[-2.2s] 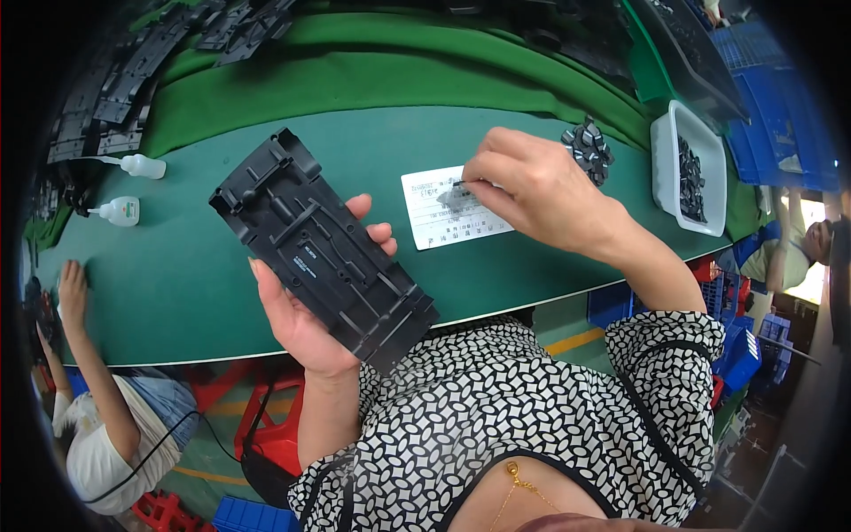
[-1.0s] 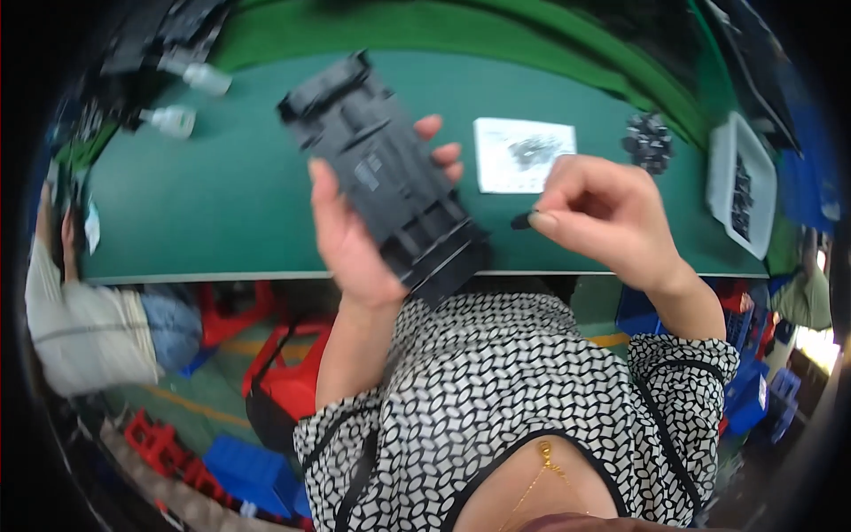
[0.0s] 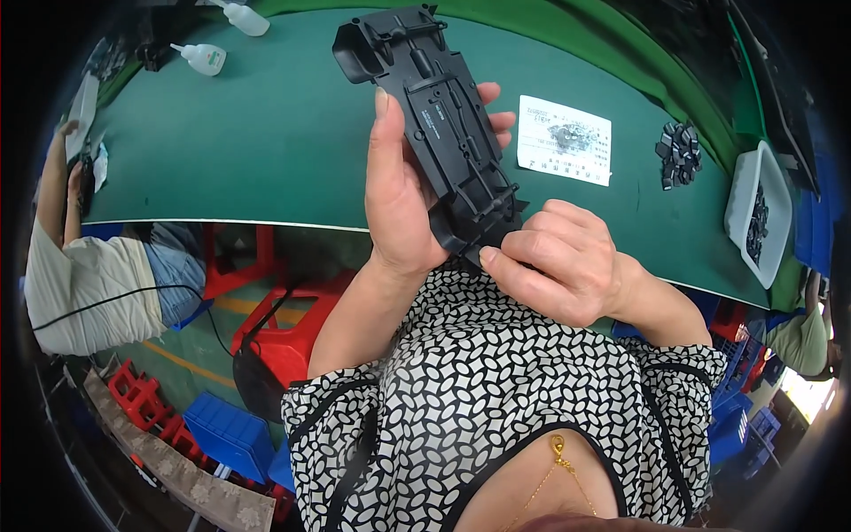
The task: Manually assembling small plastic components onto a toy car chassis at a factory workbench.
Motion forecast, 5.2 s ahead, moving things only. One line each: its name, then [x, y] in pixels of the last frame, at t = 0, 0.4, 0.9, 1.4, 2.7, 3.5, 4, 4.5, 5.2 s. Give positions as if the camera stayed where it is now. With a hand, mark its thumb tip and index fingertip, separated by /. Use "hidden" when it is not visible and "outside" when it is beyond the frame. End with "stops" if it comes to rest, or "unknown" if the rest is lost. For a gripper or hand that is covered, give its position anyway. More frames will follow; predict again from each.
black toy car chassis: [437, 130] [443, 130] [442, 128] [393, 107] [403, 94] [391, 99] [390, 101] [373, 100] [260, 85]
small black plastic piece: [476, 255] [475, 256] [478, 258] [474, 239] [483, 238] [482, 237] [480, 239] [488, 225] hidden
left hand: [369, 95]/[469, 79] [376, 97]/[477, 84] [376, 97]/[476, 78] [340, 116]/[417, 50] [381, 170]/[416, 35] [379, 177]/[419, 43] [377, 190]/[415, 40] [328, 155]/[374, 41] [162, 95]/[256, 9]
right hand: [507, 266]/[498, 257] [507, 271]/[496, 257] [514, 275]/[498, 256] [516, 256]/[515, 230] [492, 239]/[497, 263] [488, 237]/[494, 261] [485, 236]/[489, 263] [506, 238]/[501, 266] [605, 230]/[608, 231]

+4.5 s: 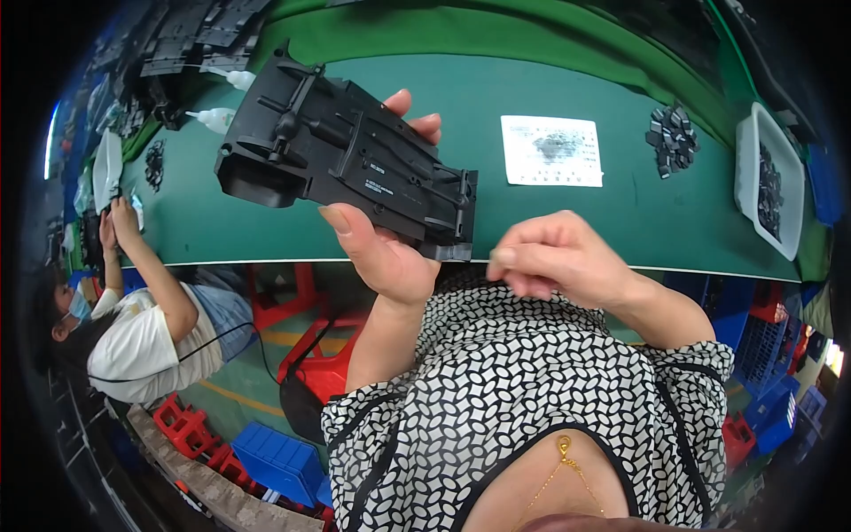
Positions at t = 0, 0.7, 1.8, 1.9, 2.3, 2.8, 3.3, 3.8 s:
black toy car chassis: [352, 157] [255, 149] [178, 36] stops
left hand: [311, 220]/[343, 104] [181, 176]/[241, 91] outside outside outside outside unknown
right hand: [498, 257]/[498, 282] [605, 231]/[607, 232] [594, 230]/[598, 227] [596, 233]/[600, 230] [597, 233]/[599, 230] [598, 229]/[600, 226] [600, 228]/[602, 226] [605, 221]/[604, 219]

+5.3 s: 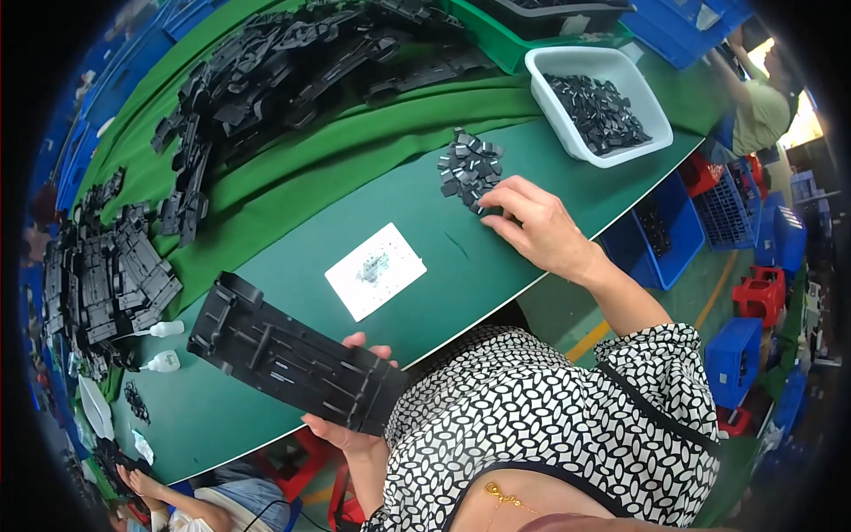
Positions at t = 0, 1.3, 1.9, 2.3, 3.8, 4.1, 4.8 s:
black toy car chassis: [295, 359] [267, 336] [267, 340] [266, 343] [265, 343] [265, 344] [272, 347]
small black plastic piece: [479, 209] [413, 260] [394, 260] [390, 263] [370, 256] [383, 272] [385, 265]
left hand: [298, 423]/[318, 338] [283, 396]/[312, 310] unknown
right hand: [492, 218]/[489, 203] [425, 256]/[415, 249] [410, 249]/[403, 244] [402, 255]/[404, 248] [386, 253]/[388, 244] [408, 271]/[399, 264] [390, 255]/[399, 259]

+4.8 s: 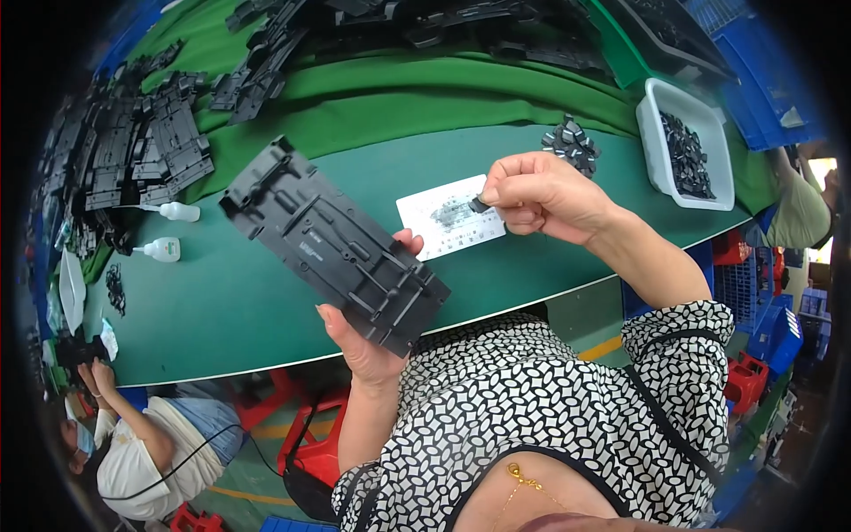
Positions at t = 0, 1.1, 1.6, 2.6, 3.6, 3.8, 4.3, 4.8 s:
black toy car chassis: [335, 246] [328, 245] [327, 243] [325, 280] [320, 263] [322, 262] [326, 251] [321, 249]
small black plastic piece: [479, 205] [444, 287] [443, 287] [453, 297] [428, 291] [429, 289] [443, 290] [442, 290]
small black plastic piece: hidden hidden hidden hidden hidden [559, 178] [491, 205] [462, 215]
left hand: [307, 310]/[361, 229] [315, 323]/[365, 228] [333, 329]/[375, 232] [348, 397]/[390, 251] [327, 344]/[344, 239] [323, 345]/[342, 241] [326, 337]/[349, 235] [327, 339]/[356, 233]
right hand: [488, 197]/[495, 204] [477, 294]/[465, 287] [476, 296]/[467, 288] [462, 303]/[470, 331] [573, 194]/[566, 177] [574, 193]/[570, 181] [511, 203]/[502, 191] [480, 205]/[479, 204]

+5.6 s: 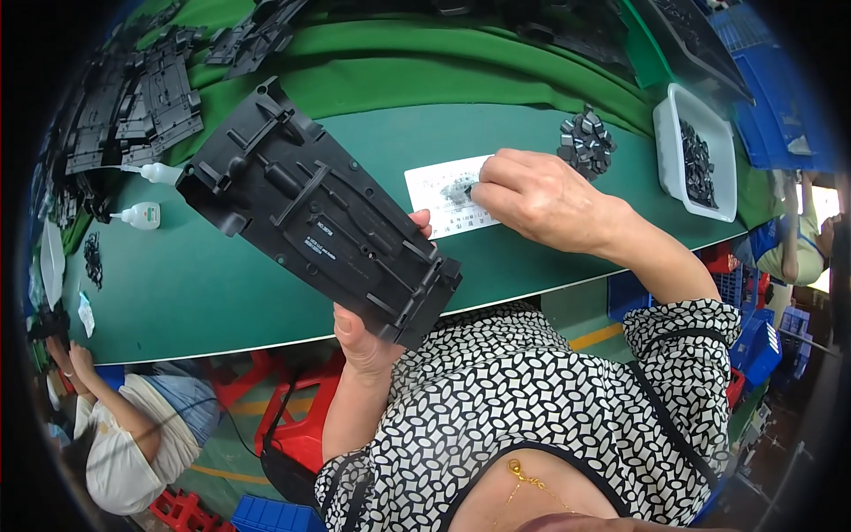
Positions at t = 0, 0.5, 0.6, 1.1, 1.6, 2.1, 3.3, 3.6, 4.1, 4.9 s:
black toy car chassis: [320, 215] [330, 214] [331, 217] [344, 208] [342, 206] [355, 201] [312, 192] [303, 196] [295, 203] [310, 286]
small black plastic piece: [469, 192] [485, 192] [483, 203] [430, 341] [413, 333] [416, 331] [435, 319] [433, 320] [423, 325] hidden
left hand: [339, 322]/[379, 206] [311, 315]/[376, 206] [302, 314]/[376, 206] [297, 319]/[390, 195] [318, 322]/[396, 203] [318, 326]/[400, 200] [374, 344]/[375, 193] [381, 345]/[368, 206] [370, 353]/[365, 204] [364, 397]/[377, 226]
right hand: [498, 206]/[493, 195] [494, 183]/[498, 190] [493, 193]/[497, 201] [460, 330]/[446, 337] [447, 332]/[433, 332] [453, 331]/[439, 333] [449, 315]/[454, 336] [443, 319]/[454, 336] [437, 327]/[446, 344] [476, 273]/[477, 297]

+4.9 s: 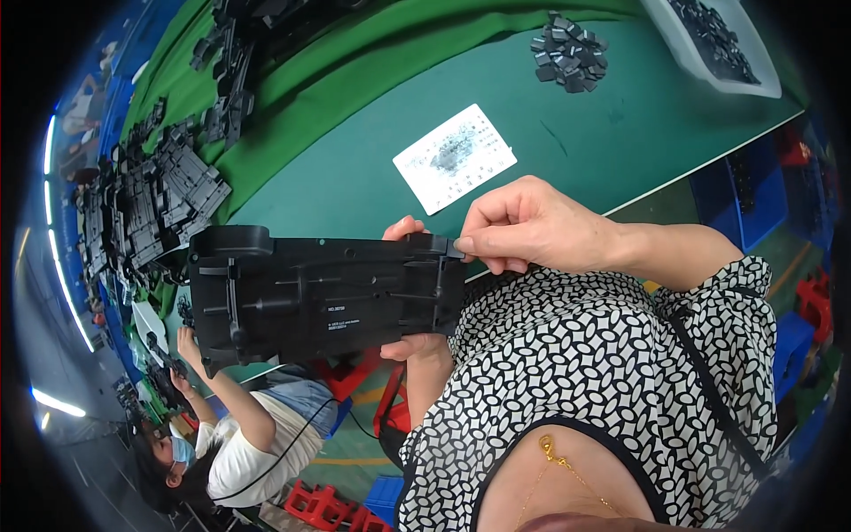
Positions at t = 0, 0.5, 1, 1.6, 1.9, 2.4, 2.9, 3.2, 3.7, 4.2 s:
black toy car chassis: [326, 295] [304, 274] [125, 238] [134, 174] [148, 178] [165, 171] stops
small black plastic piece: [455, 247] [422, 250] hidden hidden hidden hidden hidden hidden hidden hidden
left hand: [379, 369]/[379, 225] [346, 354]/[344, 230] [179, 240]/[159, 236] [160, 180]/[141, 190] [172, 177]/[150, 193] [179, 232]/[179, 248] [180, 244]/[183, 249] [177, 253]/[182, 257] [169, 248]/[174, 250] [224, 116]/[211, 110]
right hand: [464, 243]/[477, 263] [502, 210]/[513, 230] [593, 177]/[603, 180] [586, 178]/[594, 177] [587, 178]/[593, 176] [590, 174]/[595, 175] [589, 170]/[594, 174] [587, 171]/[593, 176] [584, 177]/[592, 178] [584, 184]/[595, 183]

